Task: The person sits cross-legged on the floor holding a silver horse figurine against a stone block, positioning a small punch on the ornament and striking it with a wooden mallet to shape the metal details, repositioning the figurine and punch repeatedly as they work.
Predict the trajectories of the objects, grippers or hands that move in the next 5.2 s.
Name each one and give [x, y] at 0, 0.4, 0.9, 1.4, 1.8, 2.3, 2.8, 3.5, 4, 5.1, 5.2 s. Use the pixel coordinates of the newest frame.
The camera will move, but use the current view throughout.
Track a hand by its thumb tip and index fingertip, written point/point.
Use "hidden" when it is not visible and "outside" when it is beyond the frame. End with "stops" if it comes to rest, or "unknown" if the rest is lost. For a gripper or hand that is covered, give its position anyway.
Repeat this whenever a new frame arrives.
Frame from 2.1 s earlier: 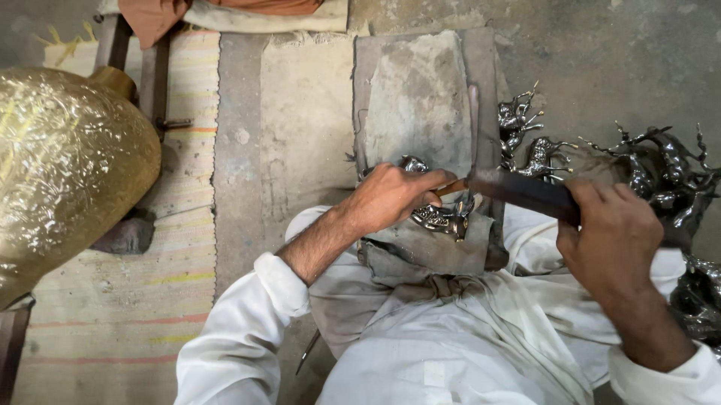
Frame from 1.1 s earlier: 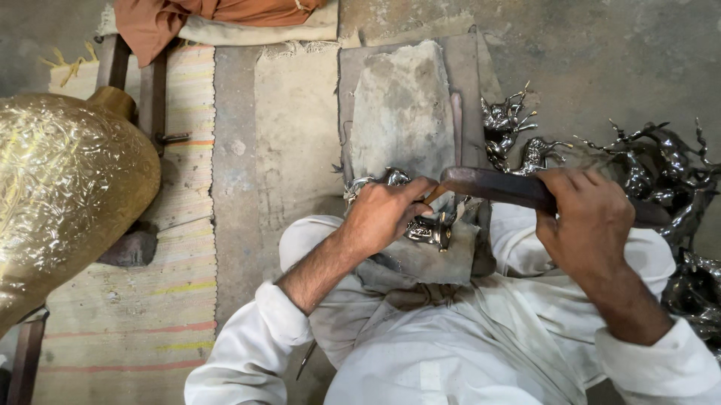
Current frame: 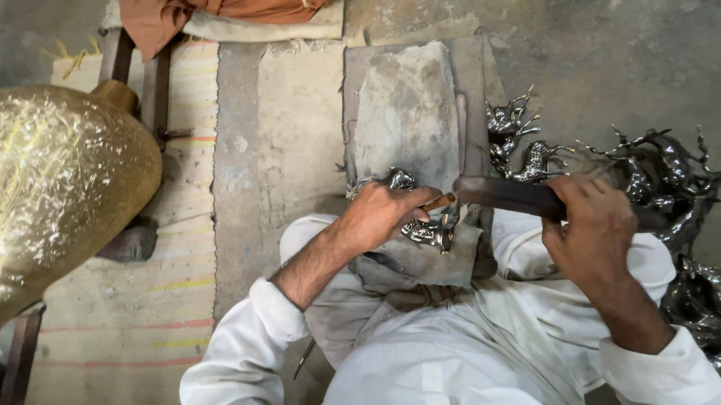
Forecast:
dark wooden mallet stick: [558, 202] [561, 206] [561, 211] [540, 250] [551, 220] [530, 227] [526, 230] [512, 188] [500, 161] [511, 124] [503, 125]
small brown metal punch: [435, 205] [433, 207] [431, 211] [290, 233] [318, 234] [307, 236] [334, 215] [376, 207] [394, 189] [388, 193] [387, 193]
left hand: [424, 217]/[435, 194] [414, 216]/[436, 195] [402, 222]/[433, 200] [302, 233]/[295, 225] [331, 236]/[321, 222] [319, 238]/[311, 226] [349, 231]/[338, 210] [398, 204]/[376, 184] [406, 193]/[390, 175] [397, 197]/[383, 182] [397, 197]/[383, 181]
right hand: [549, 216]/[550, 193] [553, 217]/[551, 192] [552, 227]/[550, 197] [521, 233]/[522, 240] [544, 210]/[536, 204] [506, 217]/[508, 216] [500, 222]/[501, 218] [497, 206]/[492, 199] [494, 181]/[504, 163] [505, 151]/[484, 117] [496, 142]/[485, 120]

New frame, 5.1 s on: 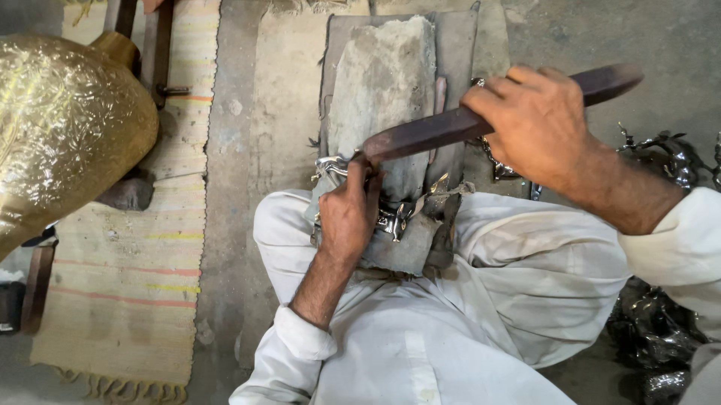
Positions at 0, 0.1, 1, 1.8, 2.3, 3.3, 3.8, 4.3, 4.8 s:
dark wooden mallet stick: [501, 113] [493, 113] [484, 103] [498, 116] [499, 123] [500, 125] [492, 132] [490, 120] [504, 130]
left hand: [379, 176]/[366, 160] [379, 176]/[366, 158] [385, 177]/[372, 162] [382, 181]/[371, 169] [384, 182]/[373, 170] [380, 188]/[368, 172] [378, 186]/[368, 175] [381, 186]/[373, 171] [385, 185]/[376, 169]
right hand: [492, 141]/[473, 102] [484, 130]/[473, 105] [480, 120]/[482, 94] [493, 134]/[476, 107] [495, 139]/[485, 116] [471, 133]/[492, 110] [486, 149]/[475, 123] [478, 134]/[486, 108] [497, 144]/[485, 124]

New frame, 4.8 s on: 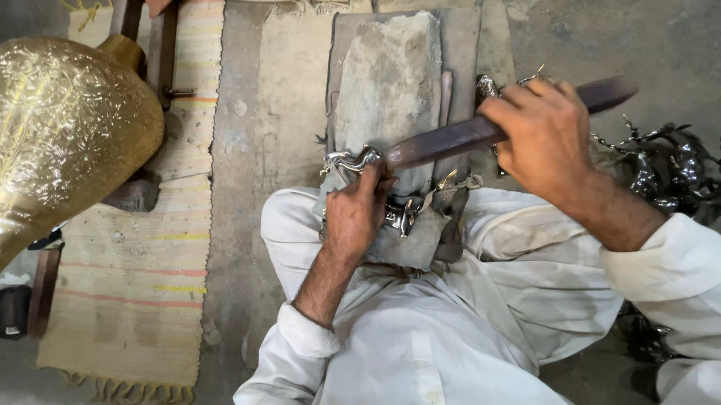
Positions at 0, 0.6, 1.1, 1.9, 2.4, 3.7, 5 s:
dark wooden mallet stick: [509, 125] [496, 126] [510, 133] [501, 127] [516, 134] [511, 199] [520, 150]
small brown metal punch: [382, 175] [384, 181] [381, 183] [392, 177] [397, 183] [391, 174] [400, 170]
left hand: [390, 182]/[382, 166] [391, 188]/[382, 172] [390, 188]/[381, 175] [384, 194]/[386, 168] [380, 201]/[392, 171] [397, 187]/[392, 161] [398, 184]/[396, 161]
right hand: [503, 139]/[491, 119] [495, 141]/[494, 117] [502, 148]/[490, 125] [490, 147]/[494, 115] [513, 145]/[507, 124] [488, 220]/[492, 199] [514, 169]/[512, 131]

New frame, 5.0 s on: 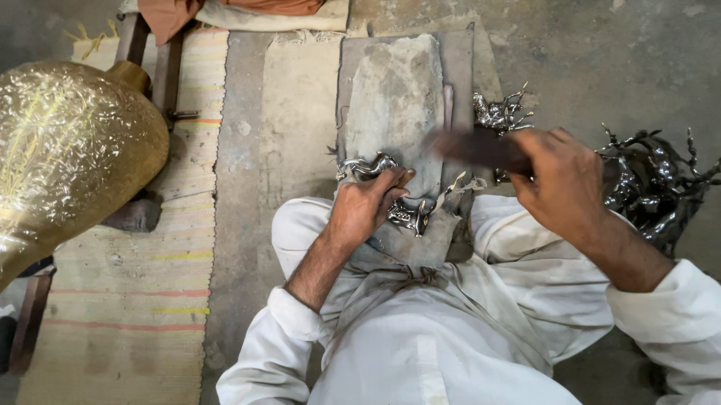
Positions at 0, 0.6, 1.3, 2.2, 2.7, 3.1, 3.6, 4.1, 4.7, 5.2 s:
dark wooden mallet stick: [516, 155] [534, 159] [507, 146] [516, 155] [512, 139] [506, 162] [506, 153] [509, 167] [515, 167] [518, 161]
small brown metal punch: [403, 180] [390, 175] [400, 174] [400, 177] [395, 172] [378, 163] [411, 169] stops
left hand: [402, 193]/[400, 171] [394, 186]/[388, 163] [403, 188]/[393, 169] [402, 190]/[394, 171] [400, 188]/[392, 161] [390, 180]/[379, 152] [411, 186]/[409, 158] stops
right hand: [511, 174]/[508, 138] [521, 173]/[509, 147] [493, 158]/[507, 134] [507, 167]/[494, 139] [502, 153]/[509, 123] [501, 178]/[502, 158] [491, 170]/[506, 146] [503, 180]/[499, 155] [510, 181]/[504, 152] [510, 174]/[501, 144]

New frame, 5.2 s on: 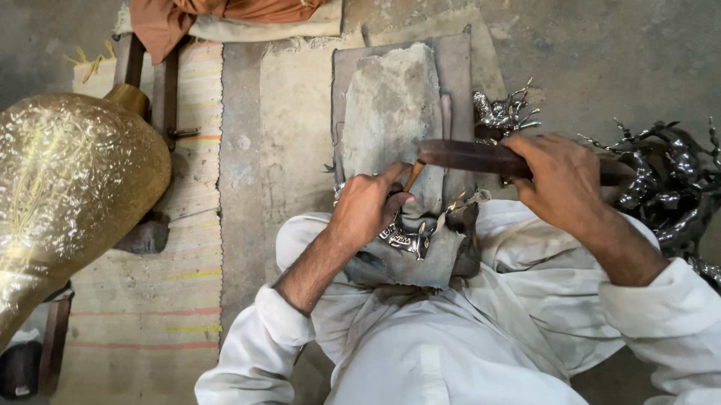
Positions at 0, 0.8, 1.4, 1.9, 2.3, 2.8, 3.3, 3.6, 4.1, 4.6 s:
dark wooden mallet stick: [525, 163] [511, 230] [507, 241] [522, 228] [523, 233] [498, 249] [513, 235] [507, 241] [508, 241] [529, 233]
small brown metal punch: [411, 179] [348, 181] [431, 188] [437, 198] [437, 201] [430, 196] [435, 200] [436, 200] [435, 204] [437, 206]
left hand: [411, 196]/[407, 167] [360, 193]/[352, 169] [424, 206]/[440, 174] [424, 216]/[443, 190] [422, 219]/[442, 195] [420, 215]/[440, 186] [421, 217]/[442, 191] [421, 218]/[441, 191] [418, 221]/[441, 198] [419, 220]/[443, 198]
right hand: [517, 176]/[506, 147] [494, 229]/[488, 223] [488, 256]/[486, 239] [505, 240]/[519, 218] [506, 248]/[519, 224] [479, 265]/[483, 246] [493, 242]/[509, 225] [492, 254]/[508, 230] [494, 250]/[511, 231] [503, 245]/[520, 236]

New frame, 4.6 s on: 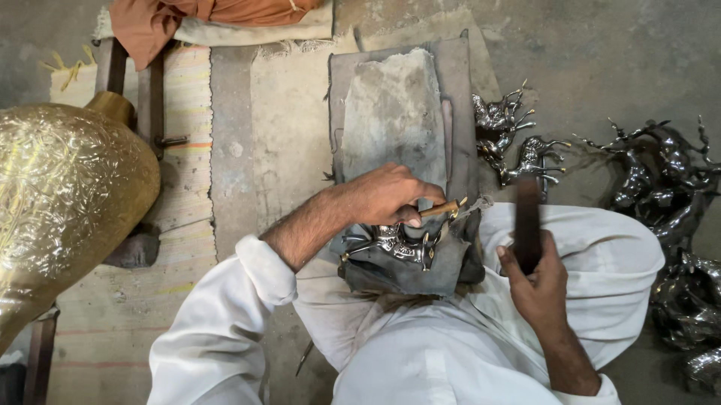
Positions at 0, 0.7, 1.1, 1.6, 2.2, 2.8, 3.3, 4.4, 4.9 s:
dark wooden mallet stick: [527, 234] [515, 236] [542, 218] [509, 220] [507, 215] [535, 219] [503, 216] [510, 200] [519, 199]
small brown metal punch: [436, 210] [432, 200] [431, 201] [427, 193] [426, 200] [430, 205] [425, 190] stops
left hand: [418, 225]/[442, 202] [419, 221]/[432, 193] [418, 222]/[432, 195] [417, 216]/[429, 186] [417, 220]/[430, 194] [417, 223]/[435, 197] [416, 214]/[427, 182] [415, 216]/[425, 192] [414, 216]/[427, 188]
right hand: [502, 247]/[518, 237] [499, 249]/[514, 226] [511, 226]/[524, 208] [492, 235]/[504, 219] [488, 229]/[500, 211] [506, 231]/[519, 214] [487, 233]/[500, 214] [497, 217]/[511, 194] [500, 218]/[509, 194]

